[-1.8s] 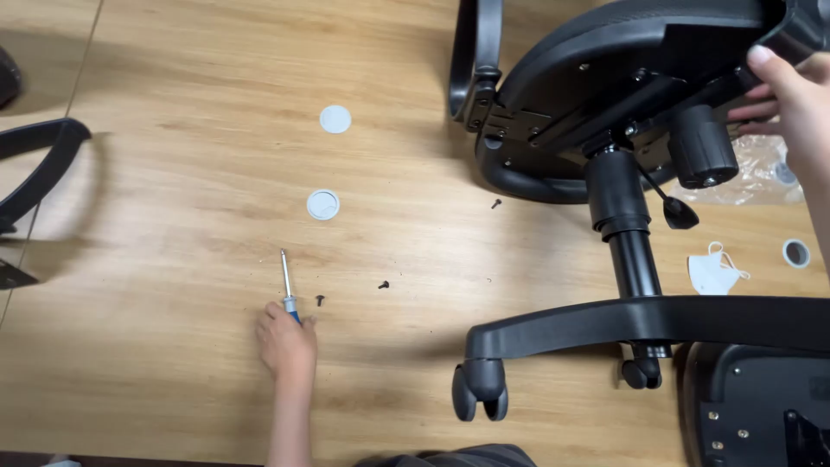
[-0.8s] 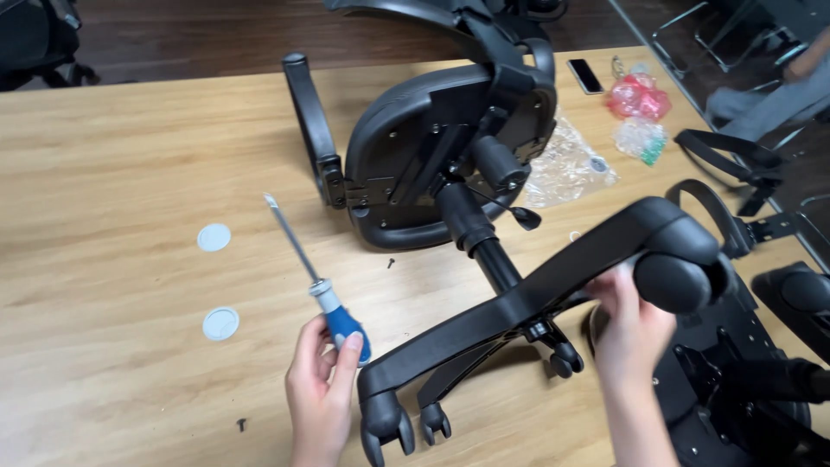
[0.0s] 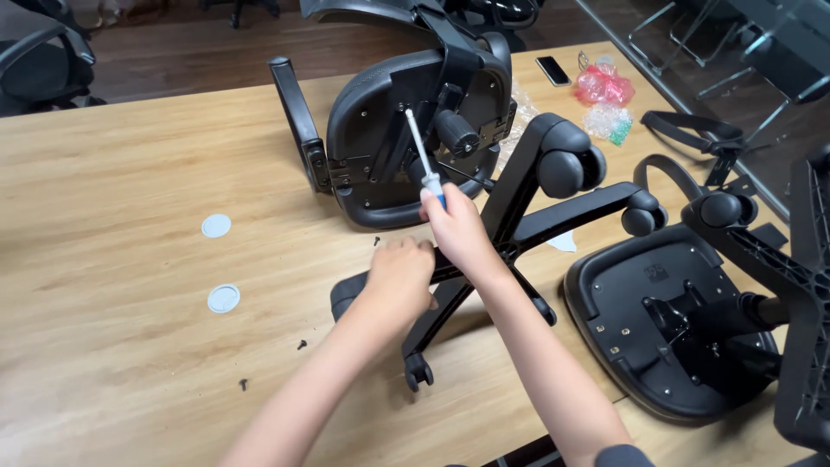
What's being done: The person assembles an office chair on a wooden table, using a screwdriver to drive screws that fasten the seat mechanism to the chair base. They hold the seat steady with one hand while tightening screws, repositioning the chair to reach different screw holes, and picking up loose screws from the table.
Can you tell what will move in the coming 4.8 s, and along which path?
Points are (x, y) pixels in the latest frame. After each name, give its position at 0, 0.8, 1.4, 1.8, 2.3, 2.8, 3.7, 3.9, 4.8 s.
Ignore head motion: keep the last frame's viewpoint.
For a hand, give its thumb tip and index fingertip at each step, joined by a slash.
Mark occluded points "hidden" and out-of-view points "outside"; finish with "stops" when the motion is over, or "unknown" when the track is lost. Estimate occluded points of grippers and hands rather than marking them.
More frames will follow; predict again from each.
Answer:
blue-handled screwdriver: (429, 175) (463, 238) (425, 208) (430, 180) (424, 177) stops
black office chair: (431, 162) (431, 183) (407, 157) (417, 173) (414, 172) (411, 174) stops
left hand: (430, 301)/(420, 260) (428, 348)/(427, 310) (389, 179)/(381, 118) (377, 152)/(377, 88) (380, 152)/(377, 87) (380, 150)/(377, 87) (380, 151)/(381, 92) stops
right hand: (424, 192)/(428, 209) (461, 254)/(473, 262) (423, 219)/(436, 231) (434, 198)/(438, 206) (428, 193)/(429, 200) (426, 188)/(425, 199) (426, 182)/(422, 193) (417, 194)/(429, 195) (414, 182)/(425, 201)

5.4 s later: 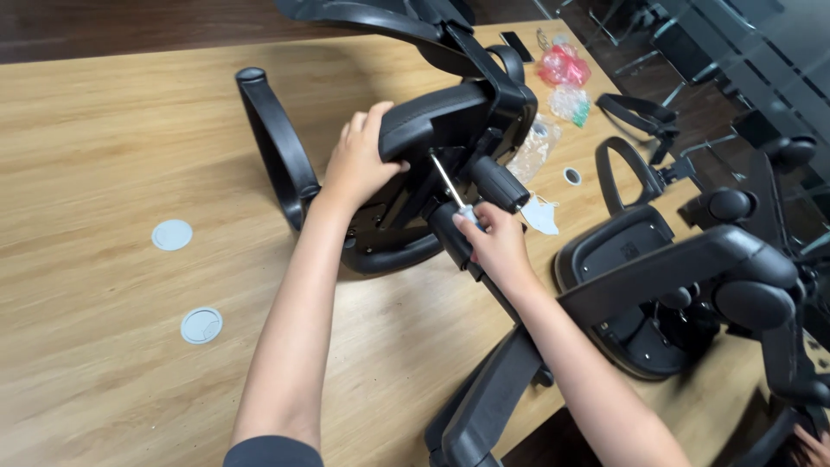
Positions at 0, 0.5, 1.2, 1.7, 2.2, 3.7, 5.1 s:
blue-handled screwdriver: (463, 208) (461, 230) (454, 249) (456, 244) (450, 245) (481, 295) (683, 369)
black office chair: (438, 201) (445, 206) (447, 220) (460, 212) (455, 220) (445, 215) (515, 241)
left hand: (403, 172)/(392, 102) (354, 128)/(348, 121) (414, 21)/(408, 34) (413, 23)/(408, 25) (412, 26)/(418, 40) (315, 161)/(309, 172) unknown
right hand: (456, 218)/(464, 225) (453, 236)/(458, 245) (449, 255)/(457, 266) (456, 262)/(459, 258) (449, 259)/(453, 258) (481, 318)/(485, 314) (657, 367)/(660, 375)

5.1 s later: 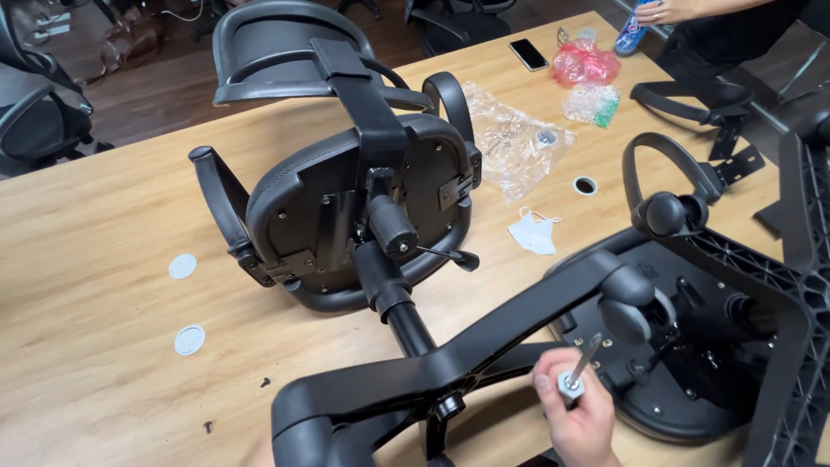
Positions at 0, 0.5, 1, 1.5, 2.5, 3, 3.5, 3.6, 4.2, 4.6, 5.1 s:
blue-handled screwdriver: (573, 380) (585, 349) (565, 357) (512, 358) (429, 351) hidden hidden hidden (455, 322) (473, 383) (448, 391)
black office chair: (368, 246) (359, 246) (342, 245) (309, 234) (273, 264) (266, 243) (260, 222) (259, 217) (287, 260) (320, 264) (348, 253)
small black screw: hidden hidden hidden hidden hidden (285, 274) (306, 291) (299, 306) (246, 414) stops
right hand: (540, 377)/(544, 387) (529, 345)/(552, 353) (511, 344)/(529, 359) (454, 322)/(479, 345) (398, 324)/(412, 312) unknown

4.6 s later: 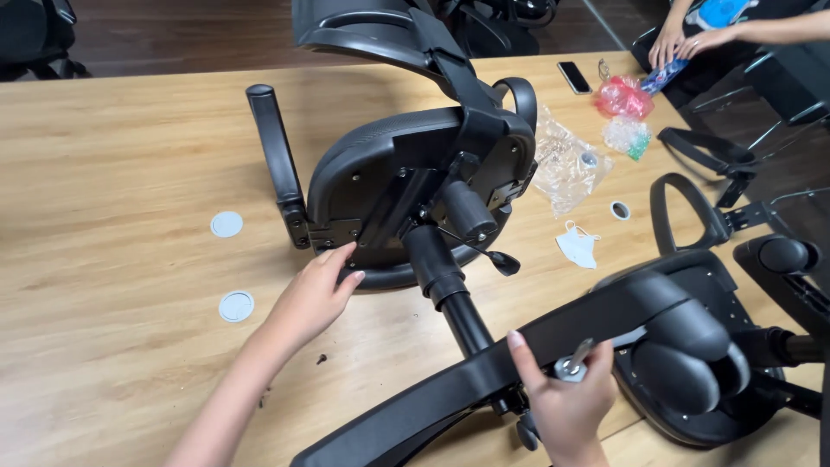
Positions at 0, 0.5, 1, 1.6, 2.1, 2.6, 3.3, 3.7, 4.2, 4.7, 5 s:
blue-handled screwdriver: (572, 367) (540, 373) (567, 416) (594, 457) (562, 393) (555, 202) (540, 151) (540, 152) (518, 103) (504, 79) (494, 78)
black office chair: (421, 231) (423, 229) (459, 228) (423, 241) (403, 245) (418, 239) (422, 232) (422, 232) (434, 231) (426, 234) (423, 233)
left hand: (362, 274)/(353, 245) (390, 266)/(360, 231) (355, 285)/(346, 271) (392, 269)/(358, 235) (372, 277)/(344, 246) (382, 266)/(342, 247) (385, 267)/(342, 244) (386, 271)/(344, 245) (388, 278)/(351, 247) stops
right hand: (515, 335)/(561, 325) (498, 348)/(538, 330) (491, 364)/(514, 349) (558, 425)/(565, 433) (553, 393)/(550, 385) (541, 193)/(560, 167) (525, 140)/(528, 129) (527, 138)/(535, 127) (501, 98)/(510, 108) (475, 103)/(492, 109) (469, 104)/(486, 106)

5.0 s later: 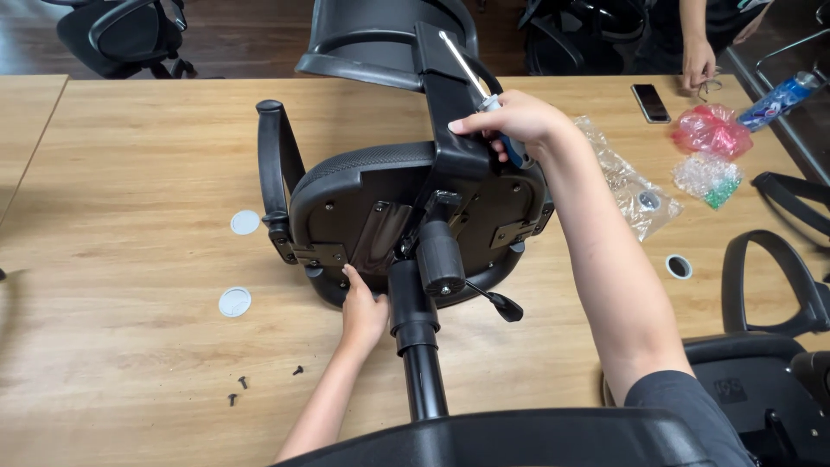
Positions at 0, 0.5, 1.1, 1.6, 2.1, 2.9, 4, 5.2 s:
blue-handled screwdriver: (488, 102) (450, 83) (431, 74) (431, 71) (436, 74) (434, 71) (434, 70) (424, 71)
black office chair: (406, 259) (412, 250) (414, 245) (414, 238) (417, 235) (425, 238) (455, 246) (447, 242)
left hand: (379, 297)/(341, 265) (394, 289)/(359, 267) (405, 290)/(393, 264) (406, 278)/(395, 262) (356, 219)/(335, 147) (373, 213)/(354, 159) (446, 209)/(423, 171) (442, 209)/(425, 168)
right hand: (455, 131)/(479, 132) (417, 116)/(442, 116) (396, 111)/(401, 106) (395, 104)/(401, 104) (397, 107)/(402, 106) (398, 107)/(405, 103) (403, 113)/(415, 102) (400, 114)/(415, 88)

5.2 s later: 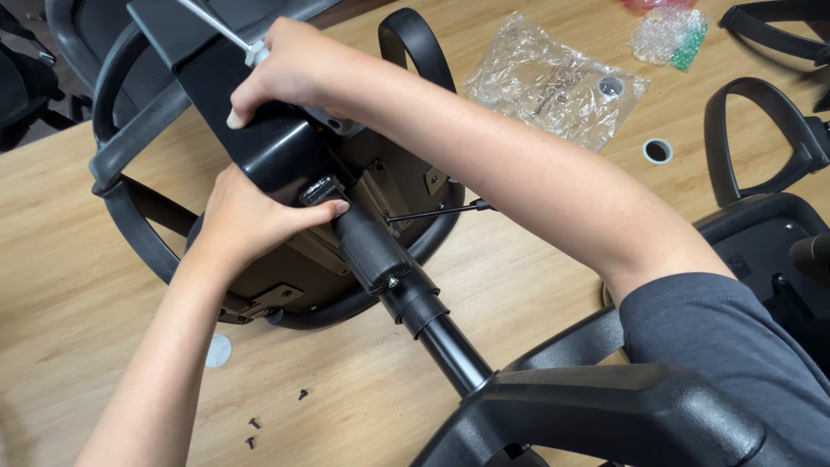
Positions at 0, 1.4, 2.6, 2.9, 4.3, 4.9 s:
blue-handled screwdriver: (254, 52) (265, 56) (262, 45) (273, 47) (333, 370) hidden
black office chair: (366, 244) (364, 234) (354, 227) (352, 223) (362, 213) (399, 205)
left hand: (340, 213)/(309, 169) (209, 62)/(259, 54) (207, 61)/(240, 53) (199, 57)/(232, 41) (239, 97)/(289, 99) outside
right hand: (243, 120)/(262, 73) (248, 116)/(275, 79) (237, 106)/(252, 73) (239, 95)/(265, 71) (312, 368)/(321, 358) (320, 354)/(325, 344)

